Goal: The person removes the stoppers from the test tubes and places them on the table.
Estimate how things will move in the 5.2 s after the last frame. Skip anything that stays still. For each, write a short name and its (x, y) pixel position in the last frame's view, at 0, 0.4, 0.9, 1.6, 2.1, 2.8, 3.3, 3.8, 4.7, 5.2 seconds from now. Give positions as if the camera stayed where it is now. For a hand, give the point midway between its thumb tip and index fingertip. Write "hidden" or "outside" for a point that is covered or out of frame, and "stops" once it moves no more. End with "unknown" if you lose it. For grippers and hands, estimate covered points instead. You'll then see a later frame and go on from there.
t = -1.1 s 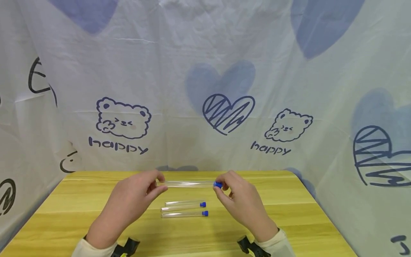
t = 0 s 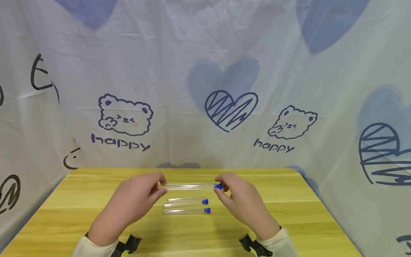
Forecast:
clear test tube: (187, 186) (186, 192) (185, 206) (187, 220) (187, 215) stops
blue stopper: (218, 187) (218, 191) (218, 187) (221, 186) (220, 187) (220, 188) (222, 185) (221, 186) (225, 198) (225, 199)
left hand: (167, 186) (167, 192) (169, 203) (167, 210) (165, 209) (167, 206) (163, 192) (164, 190) (160, 195) (163, 198)
right hand: (213, 185) (213, 190) (214, 185) (217, 185) (216, 186) (215, 187) (218, 184) (216, 184) (219, 196) (221, 197)

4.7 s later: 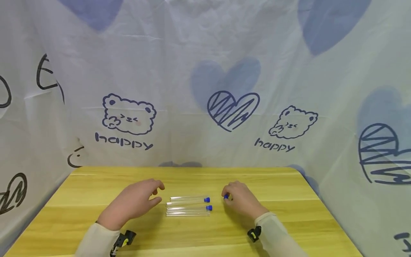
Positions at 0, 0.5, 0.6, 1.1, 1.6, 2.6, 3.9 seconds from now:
clear test tube: (187, 210) (187, 210) (187, 210) (187, 210) (187, 210) (187, 210) (190, 201)
blue stopper: (209, 208) (209, 208) (209, 208) (209, 208) (209, 208) (209, 208) (213, 199)
left hand: (163, 193) (166, 196) (167, 195) (164, 195) (165, 195) (171, 202) (177, 198)
right hand: (221, 195) (222, 196) (223, 197) (219, 194) (212, 188) (215, 195) (217, 187)

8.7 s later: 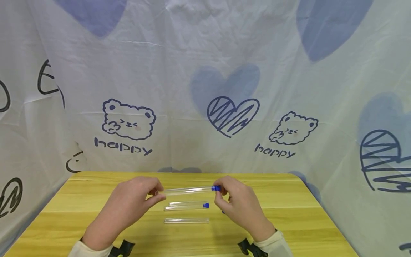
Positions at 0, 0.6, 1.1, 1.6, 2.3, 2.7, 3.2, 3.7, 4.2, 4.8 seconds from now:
clear test tube: (184, 191) (184, 191) (183, 192) (183, 193) (182, 193) (185, 206) (185, 214) stops
left hand: (165, 193) (165, 193) (163, 194) (162, 193) (164, 193) (168, 203) (165, 207) (165, 209) (164, 204) (161, 190)

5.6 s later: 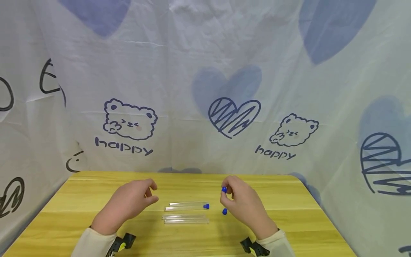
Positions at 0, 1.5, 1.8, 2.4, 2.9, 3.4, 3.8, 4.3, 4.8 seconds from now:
blue stopper: (224, 190) hidden hidden (223, 207) stops
left hand: (159, 193) (157, 192) (156, 192) (156, 190) (157, 184) (157, 190) (158, 193) (159, 194) (166, 202)
right hand: (220, 189) (220, 201) (220, 202) (219, 183) (216, 191) stops

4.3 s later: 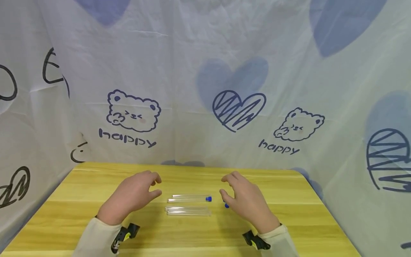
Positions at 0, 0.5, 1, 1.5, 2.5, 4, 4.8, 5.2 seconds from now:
clear test tube: (187, 200) (187, 200) (187, 200) (189, 200) (201, 180) (194, 183) stops
blue stopper: (209, 199) (209, 199) (209, 199) (211, 198) (231, 181) (223, 183) stops
left hand: (162, 187) (169, 195) (169, 194) (172, 198) (179, 177) (173, 183) stops
right hand: (219, 184) (220, 184) (221, 185) (221, 186) (223, 176) (217, 181) stops

